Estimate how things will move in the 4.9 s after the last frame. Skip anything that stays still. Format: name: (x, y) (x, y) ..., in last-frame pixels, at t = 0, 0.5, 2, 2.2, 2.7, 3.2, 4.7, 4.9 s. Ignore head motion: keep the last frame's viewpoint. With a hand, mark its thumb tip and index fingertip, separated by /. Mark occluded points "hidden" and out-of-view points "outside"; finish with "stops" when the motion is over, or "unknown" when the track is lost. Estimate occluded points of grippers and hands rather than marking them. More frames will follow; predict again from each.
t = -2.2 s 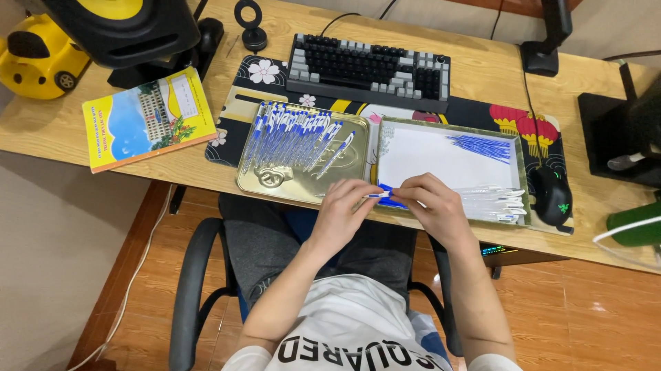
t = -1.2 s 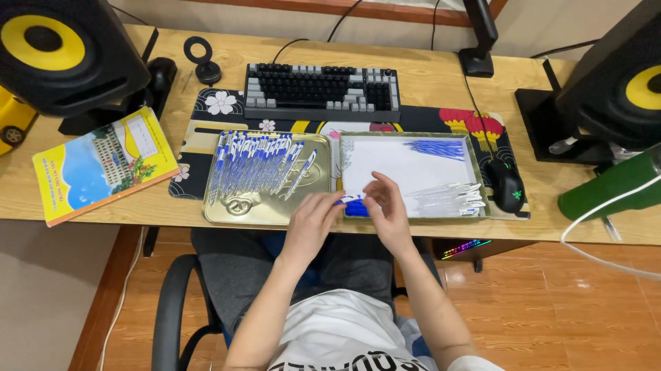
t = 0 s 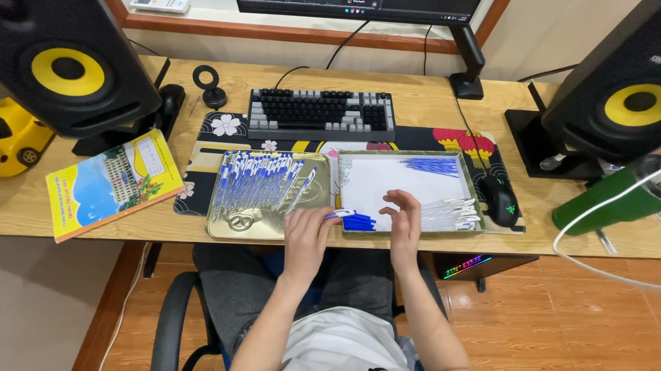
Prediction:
blue and white pen: (336, 214) (350, 220) (302, 179) (302, 172) (307, 173) hidden hidden hidden
blue and white pen: (301, 190) (301, 190) (315, 188) hidden hidden hidden hidden hidden
left hand: (339, 220)/(334, 209) (355, 225)/(342, 200) (321, 195)/(310, 186) (311, 186)/(307, 182) (320, 186)/(311, 184) (334, 215)/(337, 211) (319, 229)/(332, 228) (318, 226)/(335, 226)
right hand: (404, 211)/(398, 192) (394, 214)/(394, 175) (425, 199)/(434, 179) (419, 199)/(428, 181) (443, 179)/(437, 176) (435, 205)/(430, 203) (359, 178)/(355, 177) (364, 176)/(360, 174)

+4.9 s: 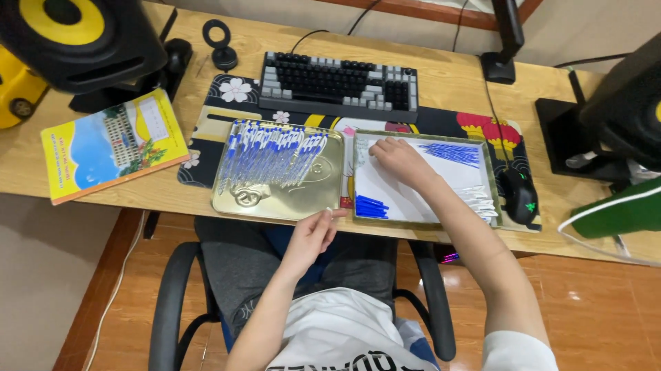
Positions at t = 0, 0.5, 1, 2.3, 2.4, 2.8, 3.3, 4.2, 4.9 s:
clear pen barrel with white clip: (326, 216) (345, 217) (355, 213) (343, 216) (344, 215) (346, 215) (354, 214) (355, 209) (350, 203)
thin blue ink refill: hidden hidden hidden hidden hidden (433, 171) (440, 175) (381, 197) hidden
left hand: (329, 211)/(347, 212) (359, 215)/(365, 207) (365, 216)/(368, 209) (352, 219)/(358, 207) (354, 219)/(359, 206) (358, 215)/(363, 204) (367, 214)/(372, 204) (365, 211)/(368, 201) (358, 203)/(361, 193)
right hand: (379, 159)/(375, 156) (377, 196)/(373, 190) (371, 210)/(368, 204) (444, 161)/(447, 156) (441, 161)/(445, 155) (433, 160)/(427, 153) (424, 182)/(426, 171) (374, 208)/(371, 192) (378, 195)/(376, 190)

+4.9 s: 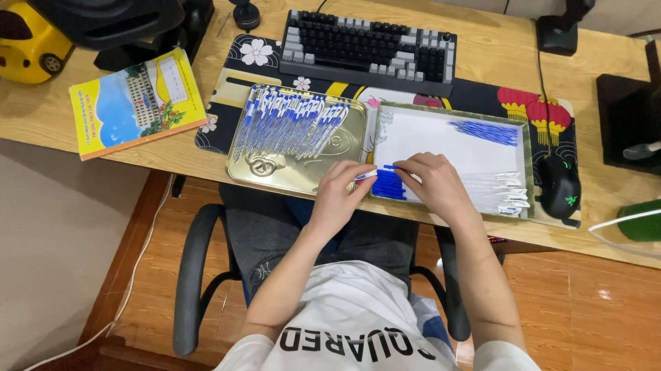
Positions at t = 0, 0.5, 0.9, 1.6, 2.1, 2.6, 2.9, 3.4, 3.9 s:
clear pen barrel with white clip: (364, 176) (382, 169) (389, 167) (401, 168) (403, 171) (390, 161) (383, 155) (375, 155) (363, 160)
short blue pen plunger: (390, 167) (407, 152) stops
black computer mouse: (559, 187) (559, 187) (559, 187) (559, 187) (559, 187) (559, 187) (563, 176) (574, 173) (569, 169)
left hand: (373, 177)/(377, 166) (392, 170)/(395, 159) (396, 169)/(400, 159) (394, 184)/(411, 172) (397, 176)/(414, 148) (369, 175)/(387, 164) (375, 166)/(382, 142) (367, 167)/(376, 142) (360, 166)/(371, 156)
right hand: (397, 170)/(395, 165) (411, 168)/(404, 163) (411, 165)/(406, 161) (399, 179)/(404, 132) (512, 363)/outside (590, 167)/(604, 155) (550, 185)/(587, 162) (556, 181)/(579, 162) (552, 175)/(572, 157)

